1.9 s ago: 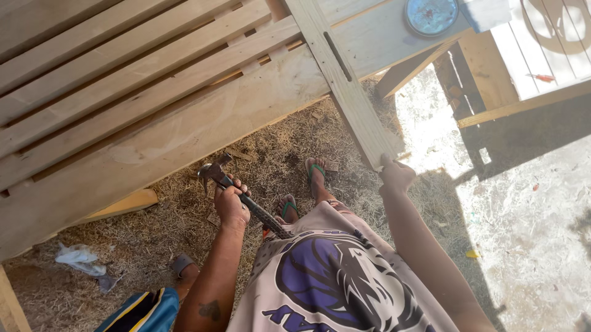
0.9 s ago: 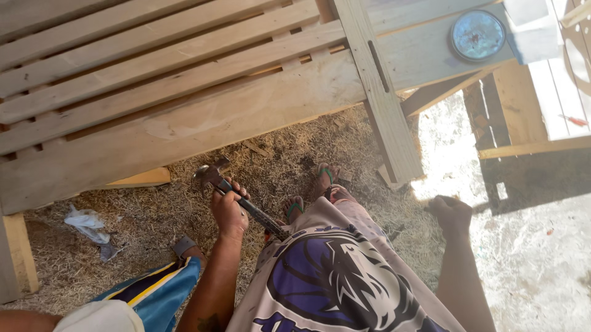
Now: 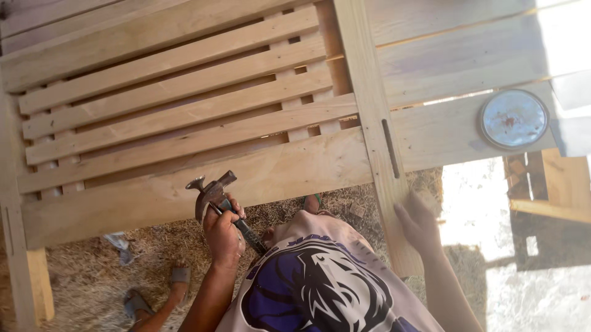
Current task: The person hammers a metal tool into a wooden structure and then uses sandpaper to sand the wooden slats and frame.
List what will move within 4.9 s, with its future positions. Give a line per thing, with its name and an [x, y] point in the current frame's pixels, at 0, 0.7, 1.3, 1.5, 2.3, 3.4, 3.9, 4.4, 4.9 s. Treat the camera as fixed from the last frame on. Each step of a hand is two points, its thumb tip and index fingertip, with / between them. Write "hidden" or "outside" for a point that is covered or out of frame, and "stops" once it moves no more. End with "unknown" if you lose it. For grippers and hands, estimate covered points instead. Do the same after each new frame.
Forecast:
claw hammer with blue and black handle: [233, 218] [228, 167] [281, 106] [287, 116] [346, 128] [347, 137] [314, 147] [392, 138] [440, 183]
metal punch with round flat head: [203, 194] [202, 156] [261, 95] [262, 100] [316, 80] [275, 109] [289, 119] [296, 88] [328, 107]
left hand: [234, 217]/[232, 198] [226, 163]/[223, 144] [280, 101]/[282, 82] [282, 107]/[283, 86] [319, 105]/[330, 91] [284, 111]/[283, 106] [282, 121]/[285, 110] [306, 92]/[308, 93] [321, 111]/[326, 97]
right hand: [402, 205]/[409, 190] [325, 106]/[326, 102] [436, 126]/[439, 123] [406, 161]/[409, 163] [338, 169]/[346, 152] [337, 161]/[336, 156] [311, 162]/[322, 166] [380, 154]/[374, 156] [378, 169]/[368, 173]

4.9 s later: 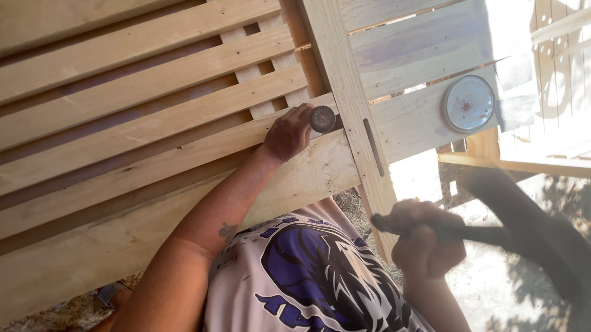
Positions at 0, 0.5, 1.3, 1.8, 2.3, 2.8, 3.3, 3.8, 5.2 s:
claw hammer with blue and black handle: [485, 234] [409, 156] [458, 109] [364, 116] [354, 135] [427, 138] [340, 117] [335, 107] [268, 61]
metal punch with round flat head: [318, 120] [265, 61] [288, 61] [263, 62] [226, 82] [249, 80] [210, 68] [212, 38] [186, 48]
left hand: [309, 124]/[314, 109] [282, 66]/[283, 67] [295, 69]/[294, 67] [273, 69]/[275, 64] [239, 83]/[240, 83] [255, 87]/[252, 76] [228, 64]/[232, 63] [225, 37]/[227, 39] [198, 41]/[203, 40]
right hand: [413, 215]/[397, 215] [392, 169]/[382, 177] [426, 136]/[405, 126] [358, 132]/[355, 145] [340, 153]/[342, 161] [365, 164]/[356, 159] [325, 133]/[329, 143] [322, 124]/[329, 134] [278, 79]/[293, 85]

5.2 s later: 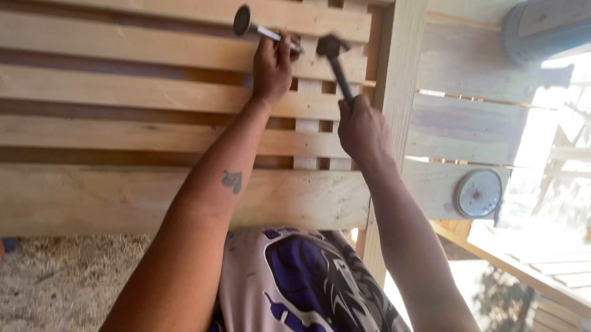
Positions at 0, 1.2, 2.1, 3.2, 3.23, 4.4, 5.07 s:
claw hammer with blue and black handle: [344, 85] [539, 213] [439, 159] [409, 116] [417, 123] [535, 81] [475, 86]
metal punch with round flat head: [268, 33] [312, 42] [342, 44] [370, 60] [371, 62] outside outside
left hand: [284, 33]/[287, 33] [317, 54]/[317, 47] [354, 54]/[353, 55] [367, 69]/[377, 55] [365, 63]/[372, 53] [373, 10]/[372, 7] outside
right hand: [345, 106]/[354, 116] [475, 185]/[454, 171] [416, 166]/[410, 166] [405, 129]/[401, 139] [411, 132]/[405, 143] [508, 107]/[491, 99] [461, 90]/[444, 104]

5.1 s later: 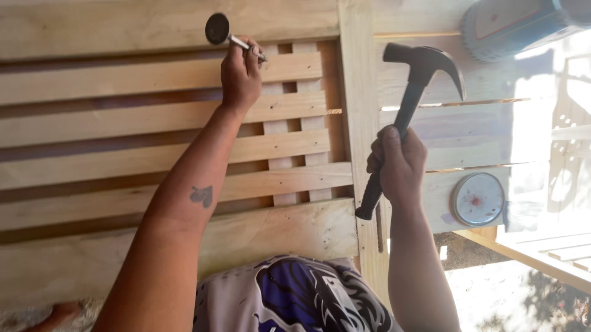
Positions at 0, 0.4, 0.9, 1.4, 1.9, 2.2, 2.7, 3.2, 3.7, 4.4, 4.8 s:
claw hammer with blue and black handle: [402, 122] [366, 137] [302, 95] [385, 133] [378, 136] [377, 136] [377, 136] [557, 34] [440, 54] [414, 80] [469, 76]
metal punch with round flat head: [236, 41] [240, 54] [259, 54] outside outside outside outside outside outside [343, 2] [359, 15]
left hand: [259, 47]/[261, 51] [256, 57]/[256, 59] [264, 70]/[264, 63] outside outside outside outside outside outside [352, 15]/[350, 15] [357, 21]/[360, 13]
right hand: [389, 127]/[379, 141] [359, 140]/[350, 151] [298, 103]/[309, 117] [371, 130]/[372, 143] [364, 133]/[366, 144] [364, 133]/[365, 143] [365, 132]/[366, 144] [445, 20]/[435, 25] [434, 52]/[417, 70] [411, 81]/[395, 98] [401, 76]/[408, 92]

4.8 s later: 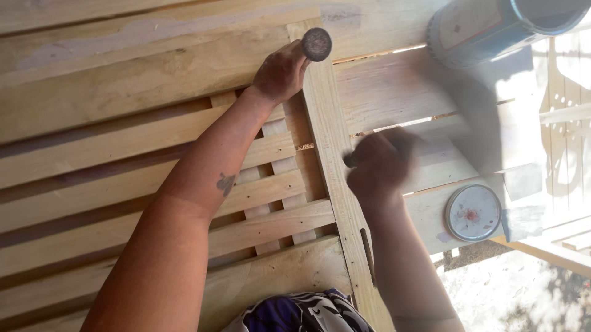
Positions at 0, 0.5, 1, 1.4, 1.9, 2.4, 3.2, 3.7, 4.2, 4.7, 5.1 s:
claw hammer with blue and black handle: [420, 134] [361, 195] [359, 188] [361, 190] [334, 244] outside outside outside outside outside outside
metal punch with round flat head: [313, 49] [176, 133] [135, 314] [133, 323] outside outside outside outside outside outside outside
left hand: [313, 55]/[314, 47] [198, 128]/[210, 129] [159, 310]/[158, 307] [157, 318]/[159, 312] outside outside outside outside outside outside outside
right hand: [347, 140]/[360, 151] [348, 196]/[349, 202] [344, 191]/[347, 195] [349, 189]/[350, 192] [316, 237]/[322, 229] outside outside outside outside outside outside

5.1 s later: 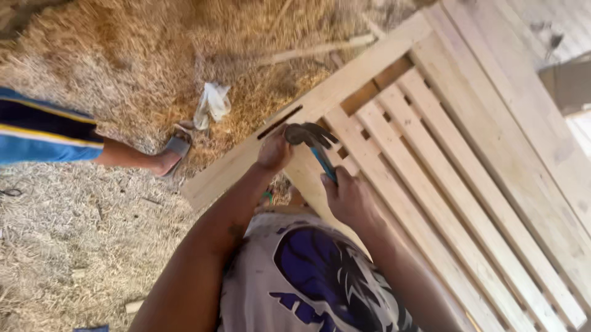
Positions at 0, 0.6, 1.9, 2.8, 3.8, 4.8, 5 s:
claw hammer with blue and black handle: [325, 164] [371, 173] [435, 211] [419, 175] [449, 207] [441, 208] [443, 190]
metal punch with round flat head: [292, 136] [294, 111] [345, 115] [350, 124] [368, 143] [365, 98] [364, 101]
left hand: [292, 136]/[296, 127] [303, 119]/[303, 116] [351, 125]/[350, 124] [351, 130]/[351, 126] [370, 153]/[372, 148] [370, 113]/[370, 111] [373, 111]/[375, 109]
right hand: [328, 171]/[337, 175] [363, 178]/[368, 186] [422, 202]/[416, 217] [406, 167]/[410, 169] [440, 208]/[433, 215] [438, 210]/[429, 218] [440, 191]/[431, 200]

